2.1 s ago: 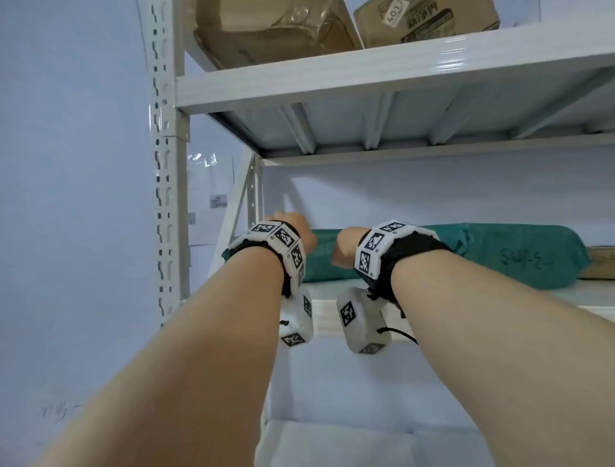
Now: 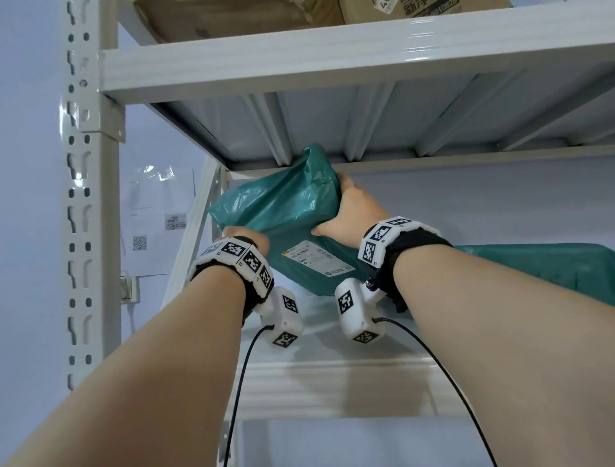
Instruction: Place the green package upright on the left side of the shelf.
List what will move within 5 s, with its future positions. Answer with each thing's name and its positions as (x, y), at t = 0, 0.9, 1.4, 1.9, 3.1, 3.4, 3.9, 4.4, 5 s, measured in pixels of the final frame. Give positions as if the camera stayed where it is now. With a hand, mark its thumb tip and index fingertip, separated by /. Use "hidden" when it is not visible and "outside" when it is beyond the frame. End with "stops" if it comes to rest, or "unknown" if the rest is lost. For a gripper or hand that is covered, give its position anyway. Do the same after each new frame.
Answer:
large green plastic mailer package: (293, 226) (292, 215) (295, 215) (301, 216) (289, 230) (292, 234) (289, 232) (287, 228) (269, 222)
left hand: (258, 241)/(250, 242) (263, 243)/(246, 225) (271, 243)/(255, 220) (266, 237)/(257, 214) (265, 246)/(236, 243) (267, 255)/(260, 262) (265, 250)/(260, 259) (257, 242)/(241, 253) (232, 238)/(210, 254)
right hand: (312, 233)/(330, 181) (309, 206)/(332, 175) (311, 198)/(336, 182) (321, 191)/(347, 180) (310, 212)/(328, 207) (322, 245)/(333, 233) (321, 247)/(334, 232) (315, 241)/(336, 229) (297, 237)/(315, 226)

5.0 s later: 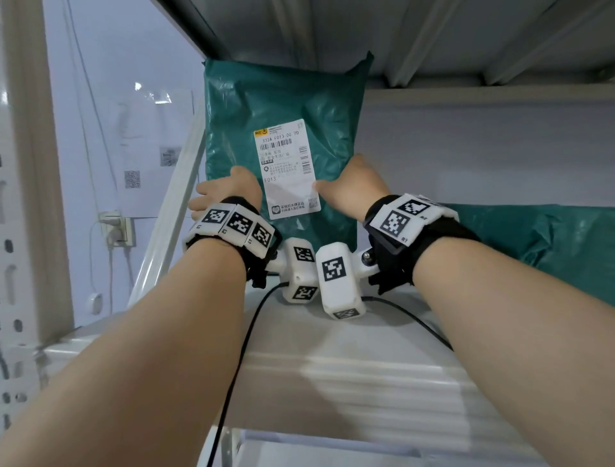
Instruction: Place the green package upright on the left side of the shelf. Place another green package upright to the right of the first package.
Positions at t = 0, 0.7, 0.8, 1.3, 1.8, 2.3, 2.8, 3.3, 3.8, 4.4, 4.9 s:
large green plastic mailer package: (283, 159) (276, 159) (275, 159) (271, 170) stops
boxy green package with handwriting: (543, 246) (543, 246) (543, 246) (543, 246) (543, 246) (543, 246) (613, 262) outside (604, 165) (564, 167) (537, 172)
left hand: (234, 176)/(207, 196) (227, 178)/(199, 184) (227, 172)/(193, 168) (299, 102)/(299, 93) (450, 121)/(470, 122) (570, 167)/(567, 178) (542, 189)/(511, 210) (570, 15)/(552, 52) (527, 25)/(483, 55) (447, 106)/(450, 115) (482, 134)/(421, 177)
right hand: (319, 180)/(342, 168) (308, 174)/(335, 164) (309, 165)/(336, 160) (377, 91)/(404, 95) (542, 117)/(612, 140) outside outside outside outside outside (599, 112)/outside

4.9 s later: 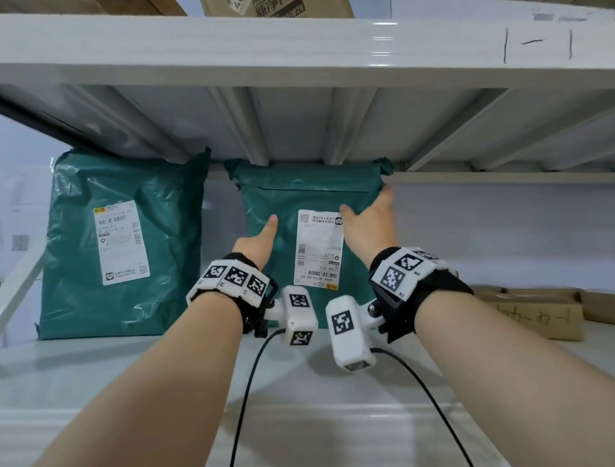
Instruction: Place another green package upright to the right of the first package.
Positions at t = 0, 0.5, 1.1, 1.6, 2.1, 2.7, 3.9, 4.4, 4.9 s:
boxy green package with handwriting: (315, 243) (314, 250) (315, 244) (312, 241) (318, 236) (322, 246) (335, 323) (338, 333) (388, 343)
left hand: (275, 215)/(252, 244) (284, 250)/(269, 268) (295, 244)/(273, 260) (303, 243)/(282, 262) (293, 237)/(272, 262) (282, 233)/(271, 252) (284, 265)/(273, 275) (292, 271)/(273, 281) (338, 289)/(329, 286)
right hand: (343, 203)/(379, 186) (338, 250)/(361, 233) (345, 246)/(362, 239) (351, 223)/(367, 217) (356, 220)/(379, 218) (354, 216)/(367, 222) unknown

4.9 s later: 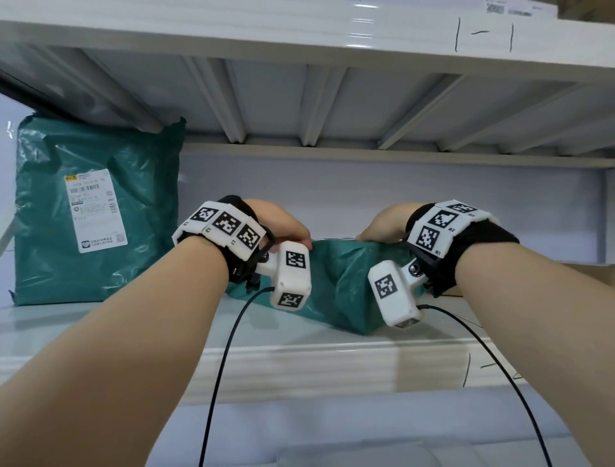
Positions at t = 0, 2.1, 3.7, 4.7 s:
boxy green package with handwriting: (336, 282) (275, 282) (264, 239) (244, 222)
left hand: (307, 253)/(299, 251) (227, 242)/(210, 249) (184, 191)/(182, 206) (187, 225)/(189, 226)
right hand: (360, 242)/(378, 253) (308, 236)/(328, 244) (302, 198)/(314, 211) (267, 217)/(294, 176)

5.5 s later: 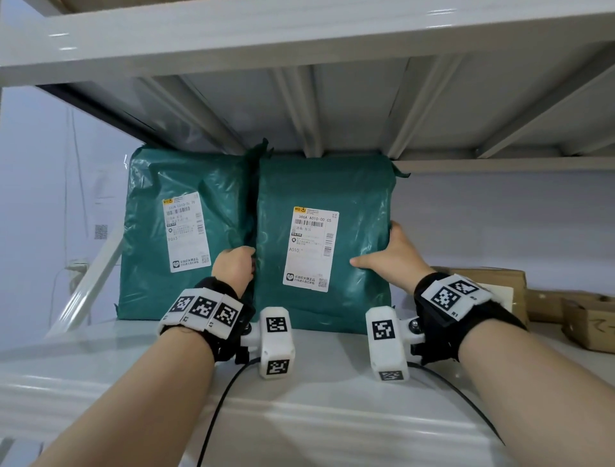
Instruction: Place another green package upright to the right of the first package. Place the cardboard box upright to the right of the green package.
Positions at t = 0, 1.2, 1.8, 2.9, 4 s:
boxy green package with handwriting: (323, 245) (318, 244) (308, 244) stops
brown cardboard box with number sticker: (495, 291) (495, 291) (495, 291) (491, 274) (518, 289)
left hand: (254, 249)/(254, 255) (246, 251)/(251, 251) (431, 217)/(442, 217) (454, 241)/(453, 263) (506, 288)/(530, 316)
right hand: (351, 260)/(374, 228) (351, 278)/(363, 261) (451, 247)/(478, 263) (493, 273)/(495, 258) (528, 260)/(506, 253)

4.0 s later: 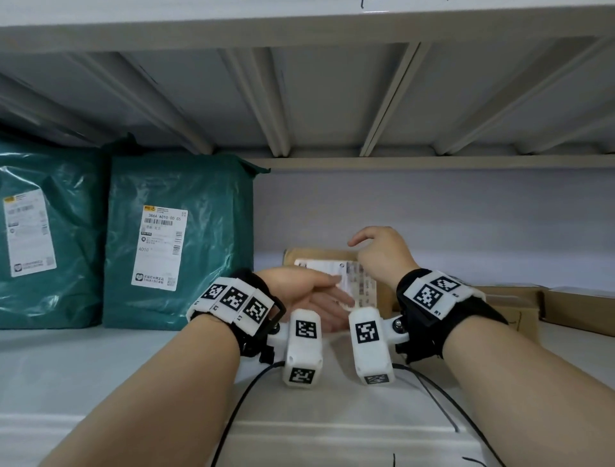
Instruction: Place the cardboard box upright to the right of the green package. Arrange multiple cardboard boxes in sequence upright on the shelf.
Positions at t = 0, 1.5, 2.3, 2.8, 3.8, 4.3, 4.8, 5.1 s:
brown cardboard box with number sticker: (336, 282) (323, 272) (300, 272) (289, 273) (298, 264) (285, 268) stops
small flat cardboard box with handwriting: (514, 318) (514, 318) (514, 318) (514, 318) (514, 318) (514, 318) (513, 311) (501, 281)
left hand: (338, 281)/(351, 307) (291, 287)/(289, 288) (267, 255)/(266, 260) (246, 240)/(263, 233) (301, 225)/(324, 216) (422, 243)/(421, 251) (438, 284)/(421, 289) (467, 291)/(426, 247)
right hand: (366, 253)/(343, 248) (346, 235)/(365, 204) (323, 278)/(327, 275) (314, 284)/(317, 269) (337, 270)/(343, 263) (454, 275)/(458, 269) (523, 313)/(503, 288) (467, 248)/(476, 228)

